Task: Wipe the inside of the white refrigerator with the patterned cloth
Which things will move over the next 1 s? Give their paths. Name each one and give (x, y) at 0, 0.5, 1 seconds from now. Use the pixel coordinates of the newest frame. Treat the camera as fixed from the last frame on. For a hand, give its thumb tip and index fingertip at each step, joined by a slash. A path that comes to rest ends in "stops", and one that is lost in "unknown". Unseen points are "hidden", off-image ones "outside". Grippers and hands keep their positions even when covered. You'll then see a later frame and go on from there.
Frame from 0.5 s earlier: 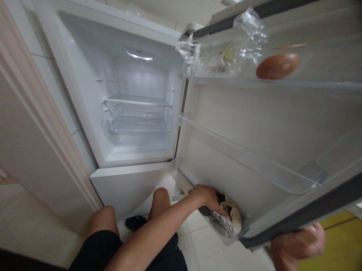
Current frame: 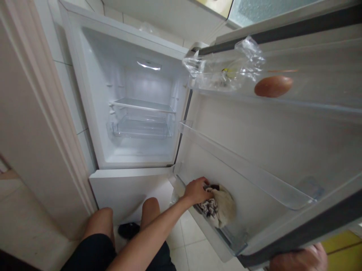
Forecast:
patterned beige and brown cloth: (217, 205) (180, 142) (227, 180)
left hand: (211, 195)/(209, 185) (173, 141)/(165, 139) (240, 194)/(223, 163)
right hand: (303, 242)/(298, 250) (304, 244)/(298, 251) (305, 241)/(295, 241)

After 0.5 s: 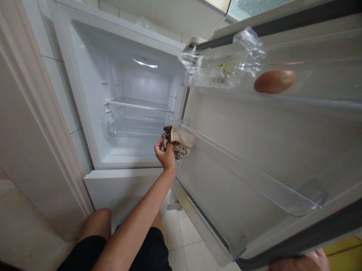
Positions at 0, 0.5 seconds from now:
patterned beige and brown cloth: (177, 142) (226, 182)
left hand: (170, 141)/(162, 139) (239, 197)/(221, 164)
right hand: (307, 251)/(300, 258) (308, 247)/(297, 246)

